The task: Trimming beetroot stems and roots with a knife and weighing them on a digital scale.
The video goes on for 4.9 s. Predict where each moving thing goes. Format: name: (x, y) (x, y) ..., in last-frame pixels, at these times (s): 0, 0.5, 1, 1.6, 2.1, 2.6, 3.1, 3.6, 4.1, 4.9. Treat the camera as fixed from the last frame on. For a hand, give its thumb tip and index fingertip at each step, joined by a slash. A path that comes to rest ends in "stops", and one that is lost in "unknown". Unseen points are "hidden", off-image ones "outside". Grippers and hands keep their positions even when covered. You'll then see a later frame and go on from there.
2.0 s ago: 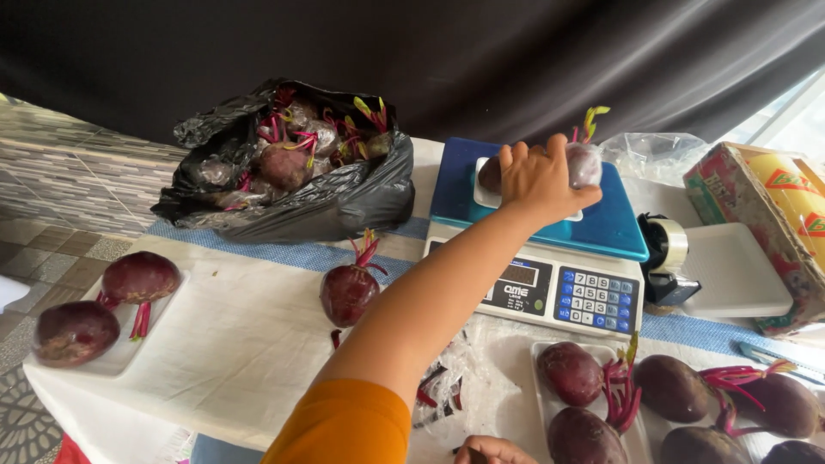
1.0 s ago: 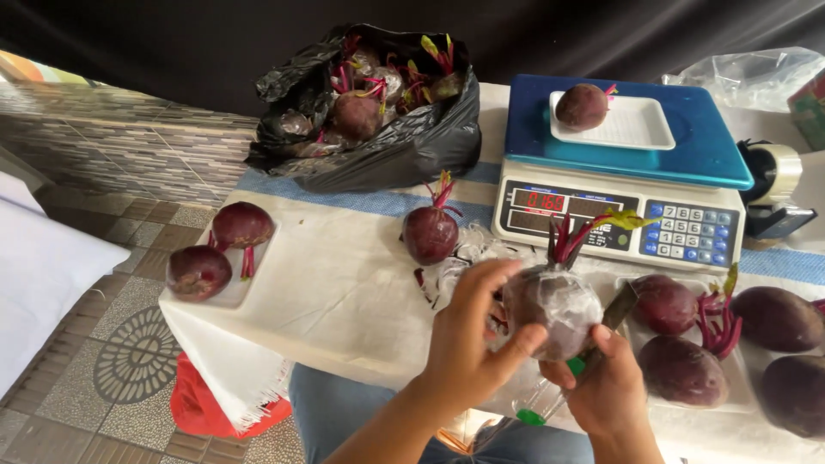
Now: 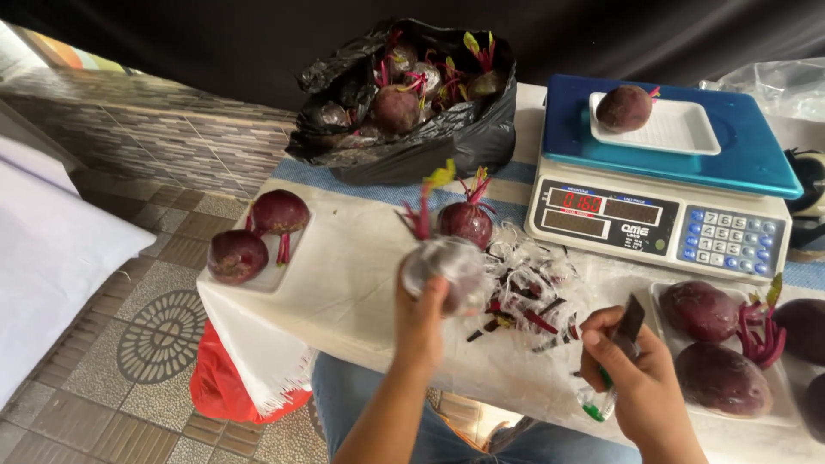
plastic-wrapped beetroot with a yellow-green leaf: (445, 275) (398, 240) (391, 243) (388, 245) (390, 240) (391, 240) (391, 240) (398, 240) (479, 222) (488, 218)
knife with a clear and green handle: (616, 354) (578, 335) (536, 250) (686, 187) (721, 87) (717, 93) (737, 86) (731, 105) (613, 314) (620, 303)
glossy dark red beetroot: (464, 224) (464, 224) (460, 217) (567, 156) (695, 109) (688, 110) (688, 111) (690, 108) stops
left hand: (449, 282)/(433, 248) (407, 224)/(377, 215) (379, 231)/(359, 223) (378, 233)/(360, 225) (378, 227)/(368, 219) (380, 227)/(369, 219) (379, 227)/(371, 220) (414, 243)/(381, 218) (495, 248)/(465, 196) (623, 80)/(579, 104)
right hand: (587, 332)/(584, 337) (545, 334)/(545, 338) (449, 258)/(467, 201) (551, 196)/(579, 117) (672, 130)/(727, 77) (669, 119)/(723, 69) (687, 109)/(741, 58) (685, 134)/(720, 83) (592, 322)/(614, 252) (708, 97)/(774, 91)

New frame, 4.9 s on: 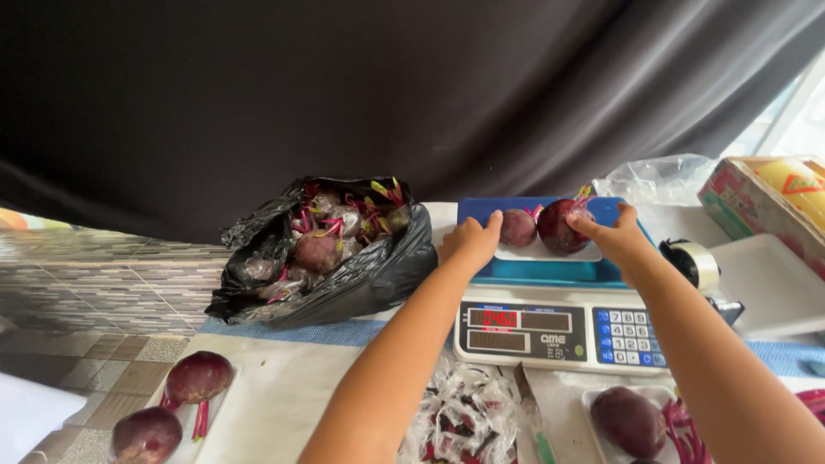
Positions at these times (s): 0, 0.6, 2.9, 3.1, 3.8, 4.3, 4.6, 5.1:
plastic-wrapped beetroot with a yellow-green leaf: (405, 353) (412, 347) (412, 347) (412, 347) (412, 347) (419, 349) (412, 347) (402, 430)
small dull beetroot with pink stems: (517, 228) (474, 291) outside stops
glossy dark red beetroot: (563, 226) (526, 263) (269, 403) stops
white foam tray: (541, 245) (497, 274) (256, 430) stops
white foam tray: (763, 284) hidden (775, 286) (784, 288) (605, 231) (599, 235) stops
left hand: (500, 211)/(476, 228) (456, 283)/(440, 282) unknown
right hand: (570, 217)/(622, 203) (546, 268)/(560, 213) outside outside (640, 195)/(629, 192) (530, 337)/(511, 303) outside outside

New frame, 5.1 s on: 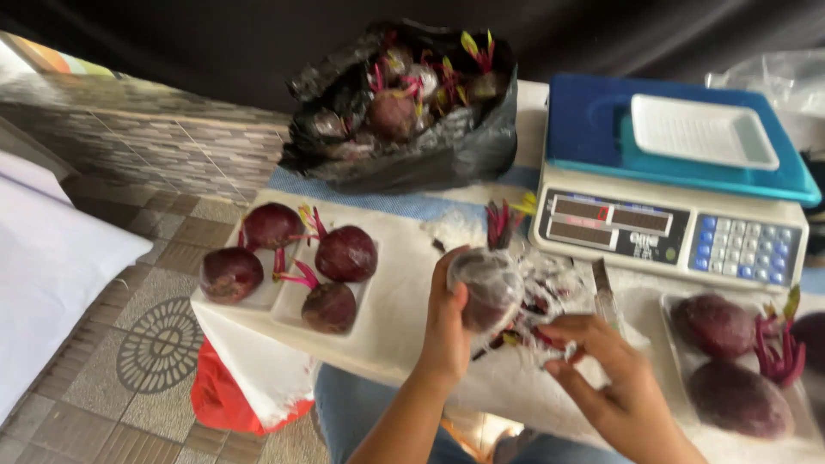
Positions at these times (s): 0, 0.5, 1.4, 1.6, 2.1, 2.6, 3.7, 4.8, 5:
plastic-wrapped beetroot with a yellow-green leaf: (486, 289) (490, 222) (476, 236) (466, 220) (467, 226) stops
knife with a clear and green handle: (606, 309) (606, 309) hidden hidden hidden (603, 319) (639, 295) (568, 275) (571, 275)
large rough brownish beetroot with pink stems: (392, 115) (392, 115) (399, 106) (394, 105) (491, 198) (491, 236) (518, 253) (522, 273) (524, 272)
left hand: (462, 279)/(475, 253) (499, 211)/(474, 198) (482, 236)/(459, 204) (483, 221)/(456, 195) (451, 236)/(474, 194) (455, 236)/(520, 232) (483, 234)/(531, 254) (499, 268)/(538, 255) (511, 284)/(547, 248)
right hand: (551, 364)/(541, 333) (593, 362)/(576, 323) (391, 146)/(387, 82) (391, 141)/(399, 78) (473, 236)/(526, 190) (605, 327)/(615, 295) (657, 298)/(646, 259) (568, 290)/(561, 265) (570, 292)/(559, 266)

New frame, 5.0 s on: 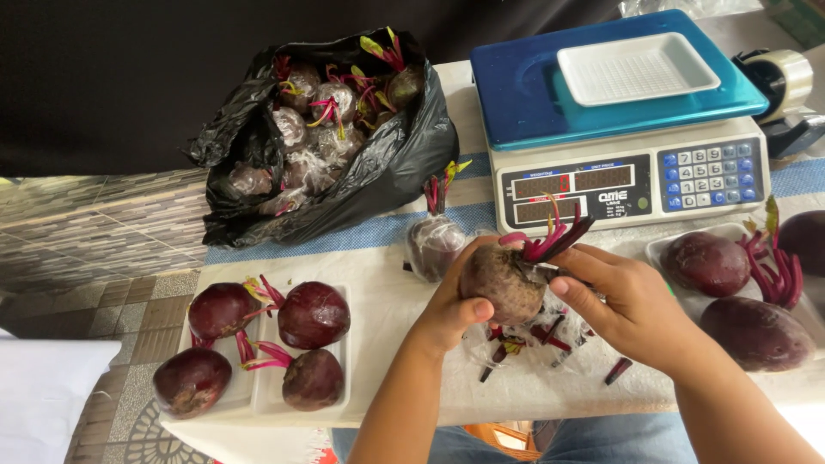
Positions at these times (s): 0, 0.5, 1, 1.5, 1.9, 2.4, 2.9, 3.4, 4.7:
knife with a clear and green handle: (552, 271) (552, 273) (589, 267) (585, 265) (524, 259) (698, 5) (704, 17) (703, 12) hidden
large rough brownish beetroot with pink stems: (501, 282) (506, 283) (500, 277) (456, 280) (481, 238) (662, 35) (676, 43) (679, 36) (578, 48)
left hand: (492, 304)/(517, 241) (488, 294)/(517, 246) (480, 299)/(499, 241) (406, 271)/(492, 251) (419, 288)/(460, 215) (446, 283)/(461, 221) (446, 273)/(467, 226) (444, 267)/(462, 224) (398, 220)/(368, 196)
right hand: (557, 285)/(536, 256) (557, 287)/(569, 281) (550, 276)/(550, 243) (559, 275)/(565, 240) (476, 287)/(512, 206) (627, 54)/outside (656, 66)/(689, 4) (662, 60)/outside (380, 104)/(347, 93)

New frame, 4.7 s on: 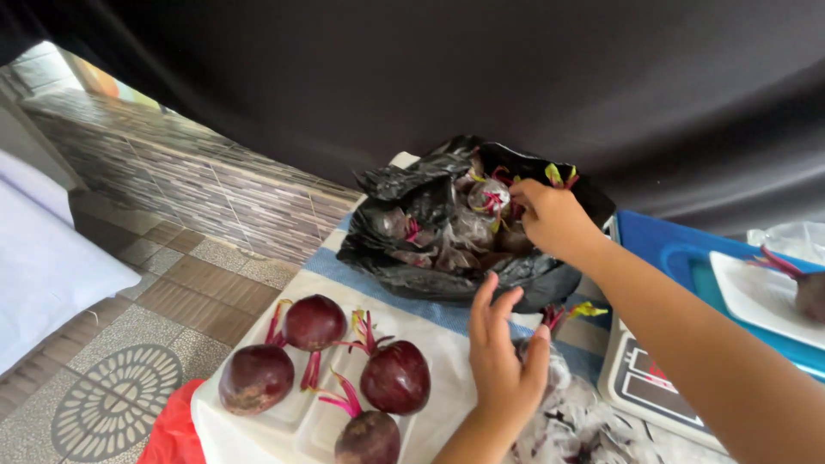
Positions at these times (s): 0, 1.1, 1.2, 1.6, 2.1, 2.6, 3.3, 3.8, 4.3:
small plastic-wrapped beetroot: (489, 197) (618, 164) (680, 170) (770, 286) (775, 283) (773, 283) (767, 285) (787, 269) (627, 245)
left hand: (541, 332)/(521, 295) (554, 361)/(551, 337) (558, 363)/(555, 338) (563, 357)/(558, 336) (561, 355)/(557, 336) (561, 354)/(557, 337) (560, 351)/(557, 332) (559, 347)/(555, 330) (509, 312)/(487, 268)
right hand: (537, 216)/(511, 193) (603, 201)/(610, 143) (669, 207)/(678, 146) (770, 316)/(754, 253) outside/(786, 238) (811, 304)/(755, 242) (782, 304)/(739, 257) (791, 303)/(767, 241) (634, 282)/(618, 213)

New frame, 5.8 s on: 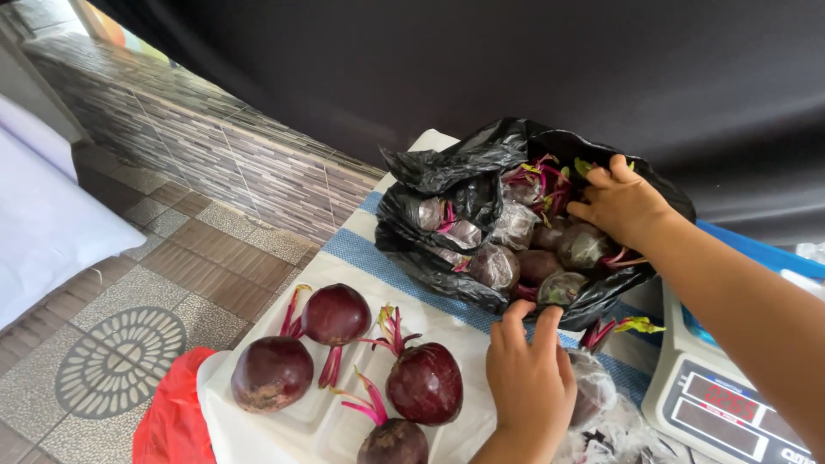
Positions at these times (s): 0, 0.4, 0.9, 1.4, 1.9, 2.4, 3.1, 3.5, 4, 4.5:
dark plastic-wrapped beetroot with long leafy stems: (603, 206) (598, 199) outside outside outside outside outside outside outside outside
left hand: (554, 349)/(558, 313) (555, 347)/(560, 314) (550, 358)/(564, 322) (545, 362)/(568, 328) (548, 361)/(573, 341) (549, 363)/(574, 344) (555, 366)/(579, 345) (570, 372)/(577, 353) outside outside
right hand: (603, 219)/(573, 208) (614, 222)/(585, 178) (807, 301)/outside outside outside outside outside/(821, 278) outside outside outside

